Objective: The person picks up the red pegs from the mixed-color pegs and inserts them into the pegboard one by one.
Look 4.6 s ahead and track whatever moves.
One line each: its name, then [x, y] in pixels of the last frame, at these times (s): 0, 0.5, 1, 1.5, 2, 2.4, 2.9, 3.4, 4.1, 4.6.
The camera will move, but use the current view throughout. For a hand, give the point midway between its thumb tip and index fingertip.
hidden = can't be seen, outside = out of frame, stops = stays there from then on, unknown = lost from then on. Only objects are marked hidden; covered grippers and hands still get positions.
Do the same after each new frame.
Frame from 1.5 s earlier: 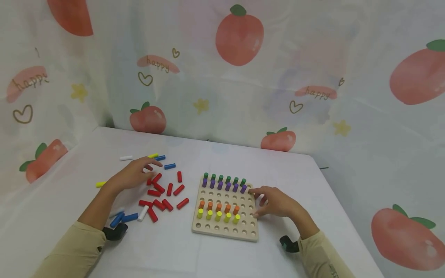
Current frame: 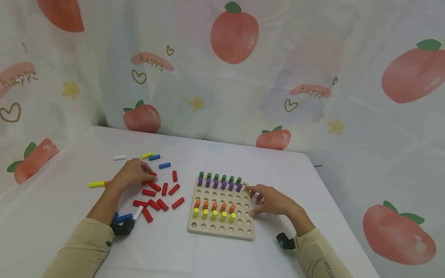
red peg: [153, 175] [153, 172] [158, 164] [165, 164] [175, 166] [183, 171] [190, 174] [193, 177] [198, 179] [204, 183]
left hand: [163, 176] [163, 173] [168, 165] [175, 167] [185, 169] [193, 173] [200, 177] [204, 179] [208, 181] [214, 184]

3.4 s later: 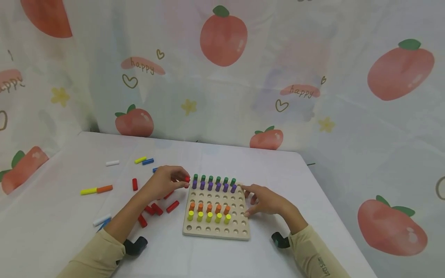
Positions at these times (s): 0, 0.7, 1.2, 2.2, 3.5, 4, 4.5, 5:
red peg: [187, 179] [191, 182] [198, 184] [196, 187] [194, 190] stops
left hand: [198, 181] [201, 183] [208, 186] [205, 189] [204, 192] [201, 191] [194, 189] [187, 185]

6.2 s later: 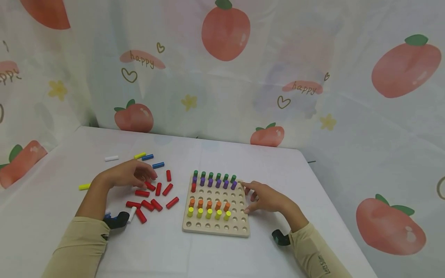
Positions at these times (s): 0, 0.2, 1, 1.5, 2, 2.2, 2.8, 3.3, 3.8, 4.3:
red peg: [150, 186] [150, 186] [151, 181] [152, 179] [152, 175] [152, 175] [155, 174] [164, 168] [188, 171] [196, 172]
left hand: [160, 182] [160, 182] [161, 175] [163, 172] [164, 177] [163, 178] [166, 177] [176, 171] [200, 173] [208, 175]

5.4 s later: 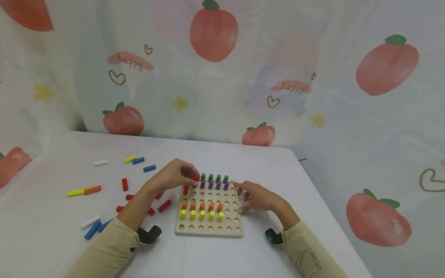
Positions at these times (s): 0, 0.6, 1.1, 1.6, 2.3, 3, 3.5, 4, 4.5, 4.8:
red peg: [196, 178] [194, 182] [194, 185] [193, 187] stops
left hand: [207, 180] [204, 184] [204, 186] [204, 188] [206, 189] [206, 189] [206, 190] [206, 190] [206, 189] [204, 187]

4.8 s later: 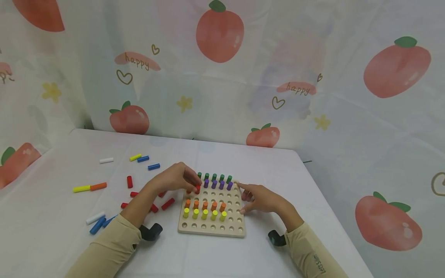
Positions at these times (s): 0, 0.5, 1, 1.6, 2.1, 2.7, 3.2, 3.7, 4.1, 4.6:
left hand: [207, 187] [200, 183] [191, 177] [180, 171] [175, 169] [172, 172] [170, 174] [169, 174] [173, 170] [174, 171]

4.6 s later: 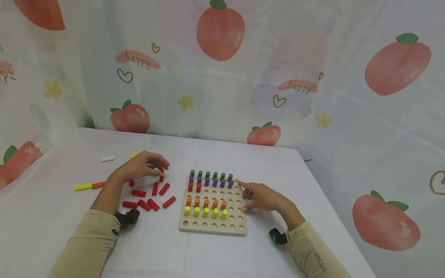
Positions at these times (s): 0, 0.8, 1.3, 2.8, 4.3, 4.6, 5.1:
red peg: [161, 177] [161, 175] [168, 168] [200, 174] [207, 180] [207, 181] [207, 185]
left hand: [174, 170] [171, 177] [177, 170] [211, 176] [217, 183] stops

